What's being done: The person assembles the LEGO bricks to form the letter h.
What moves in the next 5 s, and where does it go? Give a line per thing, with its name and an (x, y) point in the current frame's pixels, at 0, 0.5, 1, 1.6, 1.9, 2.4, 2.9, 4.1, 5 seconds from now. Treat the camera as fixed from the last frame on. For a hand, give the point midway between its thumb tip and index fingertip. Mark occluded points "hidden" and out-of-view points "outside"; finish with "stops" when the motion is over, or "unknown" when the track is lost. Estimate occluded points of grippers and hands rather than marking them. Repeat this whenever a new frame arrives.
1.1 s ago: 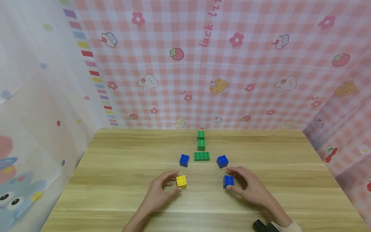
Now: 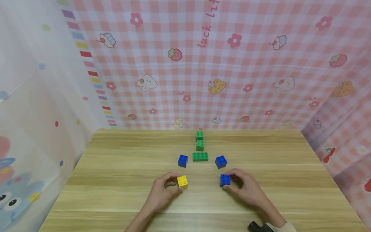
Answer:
yellow square brick: (183, 182) (186, 181) (188, 180) (193, 177) (195, 176) (200, 176) (202, 178) (204, 180) (205, 181)
blue square brick: (225, 180) (221, 180) (219, 178) (216, 172) (214, 170) (210, 169) (206, 170) stops
left hand: (182, 180) (185, 178) (187, 178) (191, 176) (194, 175) (199, 174) (202, 173) stops
right hand: (221, 178) (217, 177) (215, 175) (213, 169) (210, 168) (207, 167) (203, 167) (201, 169) (201, 170)

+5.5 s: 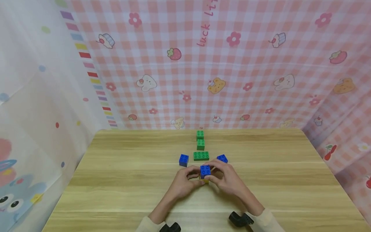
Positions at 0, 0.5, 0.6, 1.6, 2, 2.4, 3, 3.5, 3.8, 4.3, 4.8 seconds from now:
yellow square brick: (205, 180) (205, 180) (206, 180) (205, 180) (205, 179) (204, 176) (207, 168) stops
blue square brick: (205, 171) (205, 171) (206, 171) (205, 171) (205, 170) (205, 167) (208, 159) stops
left hand: (203, 173) (203, 173) (203, 173) (202, 172) (199, 171) (195, 168) (181, 158) (176, 158) (178, 160) (181, 157) (183, 157)
right hand: (201, 169) (201, 170) (201, 170) (202, 169) (202, 167) (203, 164) (206, 157) (209, 154) (213, 154) (218, 155) (219, 158)

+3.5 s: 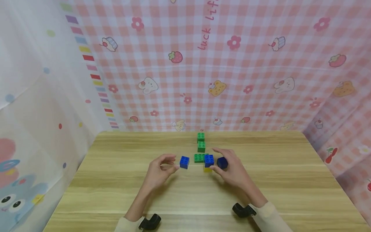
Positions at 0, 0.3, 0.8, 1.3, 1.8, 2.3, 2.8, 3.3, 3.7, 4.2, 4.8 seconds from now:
blue square brick: (184, 162) (184, 162) (184, 162) (184, 162) (185, 164) (185, 165) (187, 168) (189, 171) (192, 175) (196, 178) (200, 179)
blue square brick: (222, 163) (222, 163) (222, 163) (221, 162) (222, 163) (221, 166) (219, 169) (217, 173) (216, 175) stops
left hand: (177, 159) (178, 161) (181, 159) (184, 159) (184, 162) (185, 162) (186, 166) (188, 170) (192, 173) (195, 176) (199, 177)
right hand: (209, 156) (214, 156) (219, 157) (219, 160) (219, 161) (217, 164) (216, 168) (214, 172) (213, 173) (210, 176) (212, 173)

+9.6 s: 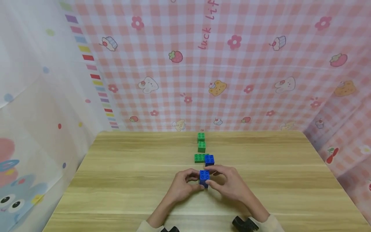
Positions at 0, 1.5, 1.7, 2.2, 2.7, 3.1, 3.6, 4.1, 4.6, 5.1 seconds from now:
blue square brick: (203, 184) (199, 179) (198, 177) (197, 174) (198, 170) stops
blue square brick: (204, 176) (199, 171) (198, 169) (197, 166) (197, 162) stops
long green brick: (201, 158) (201, 158) (201, 158) (201, 158) (201, 158) (201, 158) (203, 155) (206, 154) (213, 156) (216, 156)
left hand: (202, 178) (197, 174) (196, 172) (195, 169) (195, 166) stops
right hand: (203, 173) (216, 156) (216, 155) (215, 154) (212, 154) (209, 154) (208, 156) (211, 157) stops

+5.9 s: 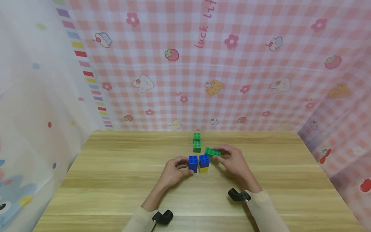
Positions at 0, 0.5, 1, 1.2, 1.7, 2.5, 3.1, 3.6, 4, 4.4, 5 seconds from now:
long green brick: (213, 152) (212, 150) (210, 149) (208, 149) (205, 151) (200, 154) (198, 157) stops
left hand: (192, 165) (191, 164) (191, 165) (191, 165) (190, 164) (190, 156) stops
right hand: (211, 152) (210, 149) (208, 147) (206, 148) (203, 149) (198, 153) (197, 155) stops

